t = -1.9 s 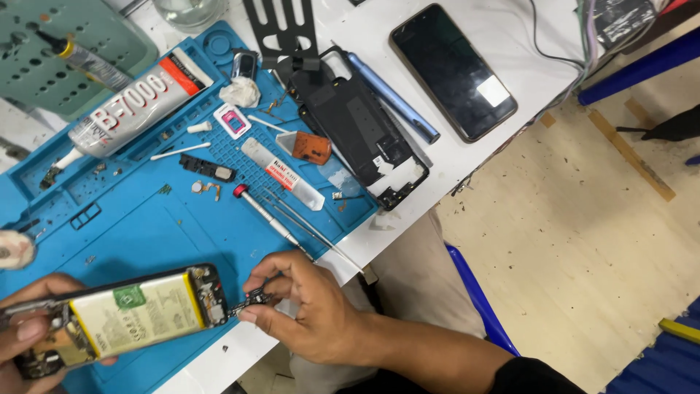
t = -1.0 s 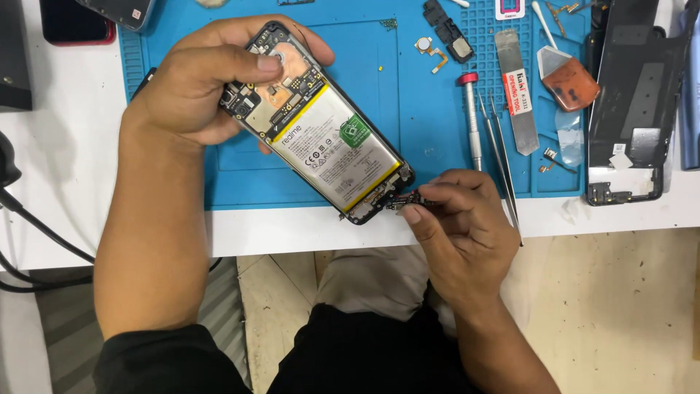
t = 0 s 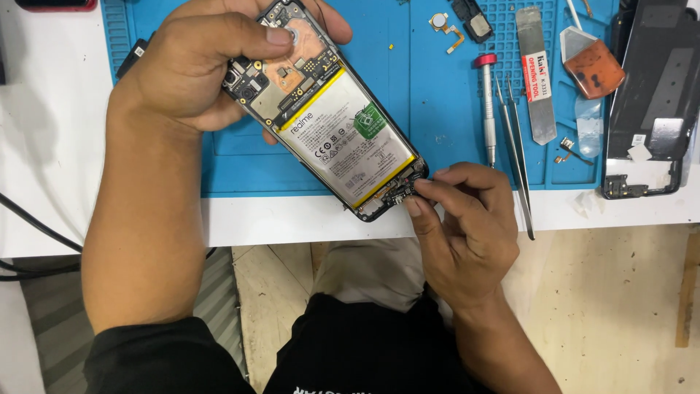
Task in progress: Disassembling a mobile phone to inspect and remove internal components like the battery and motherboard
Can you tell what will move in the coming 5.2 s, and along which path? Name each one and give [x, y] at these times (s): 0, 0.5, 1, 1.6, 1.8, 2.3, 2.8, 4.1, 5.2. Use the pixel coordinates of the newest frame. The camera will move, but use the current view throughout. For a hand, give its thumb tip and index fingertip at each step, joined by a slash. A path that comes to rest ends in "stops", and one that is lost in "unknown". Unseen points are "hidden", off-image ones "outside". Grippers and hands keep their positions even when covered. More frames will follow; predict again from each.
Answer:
opened phone with exposed battery: [325, 111] [331, 108] [332, 108] [332, 110] [334, 111] [392, 74] [424, 40] [345, 74] [346, 82]
small black charging-port circuit board: [402, 192] [408, 190] [411, 190] [413, 193] [415, 193] [441, 174] [435, 161] [381, 180] [380, 185]
left hand: [289, 45]/[339, 37] [292, 48]/[348, 36] [291, 45]/[345, 36] [289, 43]/[346, 33] [293, 46]/[346, 36] [330, 67]/[370, 49] [413, 175]/[435, 134] [360, 40]/[371, 27] [362, 48]/[378, 31]
right hand: [413, 197]/[425, 181] [415, 195]/[439, 181] [419, 199]/[443, 166] [422, 211]/[448, 174] [426, 203]/[448, 157] [454, 177]/[468, 146] [443, 169]/[469, 143] [402, 183]/[406, 151] [399, 189]/[404, 153]

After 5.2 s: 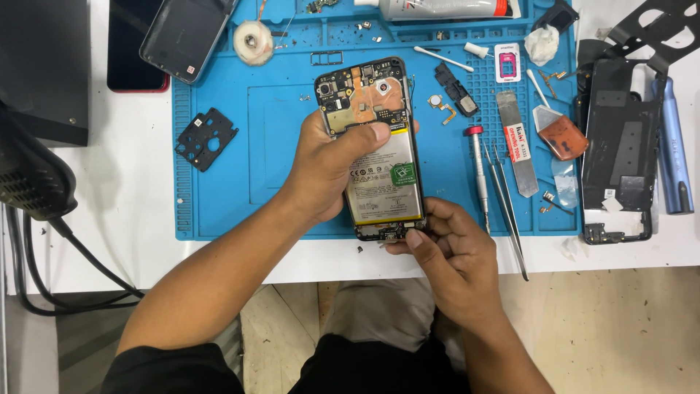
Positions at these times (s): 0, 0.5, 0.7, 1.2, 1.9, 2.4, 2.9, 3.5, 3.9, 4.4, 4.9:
opened phone with exposed battery: [371, 150] [387, 171] [395, 179] [402, 195] [403, 202] [404, 201] stops
small black charging-port circuit board: [398, 231] [385, 253] [381, 263] [366, 273] [363, 273] [364, 272] [368, 268] [369, 264] [375, 265] stops
left hand: [386, 129]/[397, 115] [395, 168]/[418, 136] [403, 180]/[428, 149] [408, 205]/[429, 175] [409, 213]/[432, 187] [411, 215]/[431, 189] [412, 214]/[435, 191] [411, 208]/[430, 191] [411, 208]/[422, 196] [411, 207]/[430, 197] [418, 208]/[432, 192]
right hand: [414, 234]/[416, 204] [426, 247]/[430, 203] [444, 215]/[448, 191] [439, 215]/[443, 203] [447, 208]/[447, 220] [452, 202]/[444, 224] [455, 200]/[445, 224] [455, 193]/[447, 225] [458, 192]/[451, 207] [457, 188]/[448, 203] [462, 192]/[451, 207]

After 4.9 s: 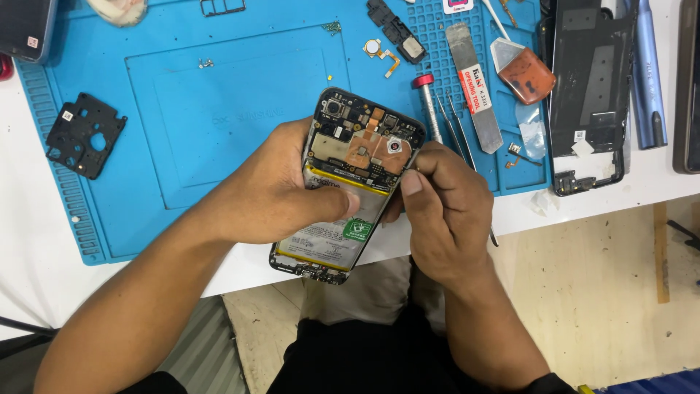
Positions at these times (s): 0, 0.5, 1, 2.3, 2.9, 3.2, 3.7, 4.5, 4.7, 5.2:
small black charging-port circuit board: [320, 274] [312, 274] stops
left hand: [361, 199]/[376, 176] [357, 206]/[380, 181] [354, 206]/[373, 183] [353, 208]/[372, 187] [354, 207]/[367, 188] [353, 204]/[369, 188] [349, 208]/[383, 204] [345, 208]/[375, 201] [348, 206]/[368, 193] [348, 210]/[369, 196]
right hand: [411, 171]/[402, 189] [403, 183]/[402, 200] [403, 183]/[405, 209] [407, 191]/[399, 207] [410, 178]/[403, 210] [410, 172]/[397, 207] [412, 168]/[398, 204] [420, 178]/[398, 195] [421, 182]/[402, 196] [421, 178]/[413, 201]

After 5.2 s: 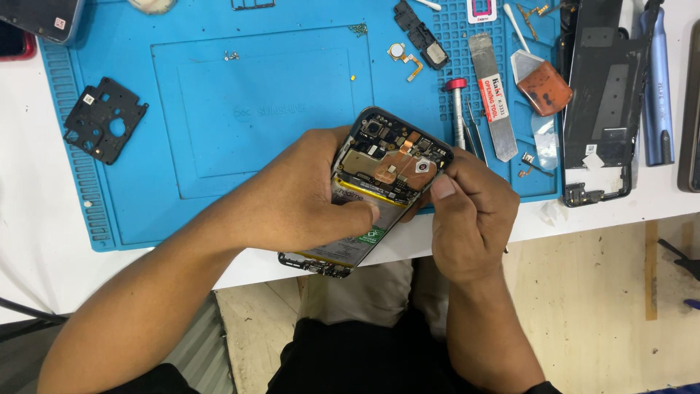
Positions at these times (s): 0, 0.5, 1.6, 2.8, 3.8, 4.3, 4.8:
opened phone with exposed battery: [366, 194] [369, 197] [385, 201] [384, 203] [387, 203] [385, 205] [386, 208]
small black charging-port circuit board: [324, 268] [322, 269] [337, 271] [338, 271] [342, 269] stops
left hand: [368, 205]/[389, 193] [370, 209]/[390, 192] [376, 222]/[393, 203] [377, 222]/[392, 207] [377, 223]/[390, 204] [380, 222]/[395, 202] [380, 224]/[387, 208]
right hand: [442, 178]/[431, 201] [448, 178]/[447, 203] [460, 185]/[436, 154] [454, 188]/[433, 157] [450, 187]/[433, 158] [450, 185]/[439, 157] [450, 187]/[435, 170]

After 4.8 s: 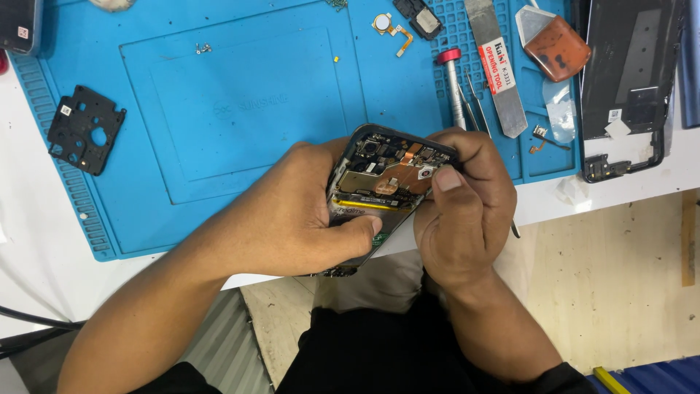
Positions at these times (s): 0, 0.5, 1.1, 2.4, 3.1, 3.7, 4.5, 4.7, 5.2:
opened phone with exposed battery: [378, 202] [378, 194] [377, 188] [370, 200] [363, 201] [364, 201] [361, 177] [341, 149] [362, 132]
small black charging-port circuit board: [340, 271] [333, 274] [334, 268] [327, 280] [322, 278] [324, 280] [342, 272] [356, 251] [392, 224]
left hand: [372, 221]/[379, 202] [363, 223]/[368, 203] [355, 227]/[363, 202] [350, 228]/[358, 206] [359, 218]/[370, 203] [362, 217]/[368, 202] [374, 180]/[399, 133] [351, 127]/[358, 100] [354, 128]/[375, 71]
right hand: [447, 174]/[431, 156] [455, 173]/[450, 143] [456, 172]/[453, 143] [447, 172]/[448, 154] [446, 179]/[435, 151] [443, 173]/[434, 151] [424, 183]/[433, 125] [378, 207]/[405, 133] [315, 249]/[389, 108]

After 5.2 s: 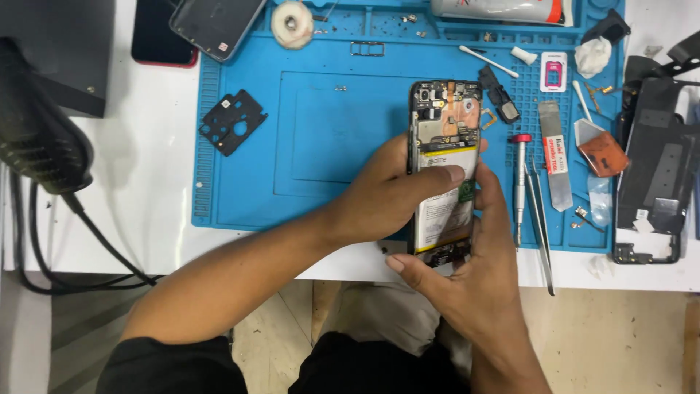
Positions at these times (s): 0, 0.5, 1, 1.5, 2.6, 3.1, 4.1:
opened phone with exposed battery: [445, 175] [394, 191] [404, 185] [413, 179] stops
small black charging-port circuit board: [450, 254] [449, 253] [466, 217] [481, 186] stops
round fingerprint sensor with orange flex cable: [488, 116] [488, 116] [488, 116] [488, 116] [488, 116] [484, 119] [429, 121]
left hand: [456, 168]/[476, 134] [426, 245]/[453, 127] [422, 230]/[445, 147] [426, 231]/[435, 145] [462, 107]/[456, 102] [464, 126]/[455, 118] [417, 123]/[411, 121]
right hand: [396, 253]/[479, 161] [413, 256]/[455, 165] [433, 237]/[453, 159] [501, 224]/[539, 193] [522, 328]/[521, 324] [507, 320]/[509, 318] [492, 301]/[496, 300]

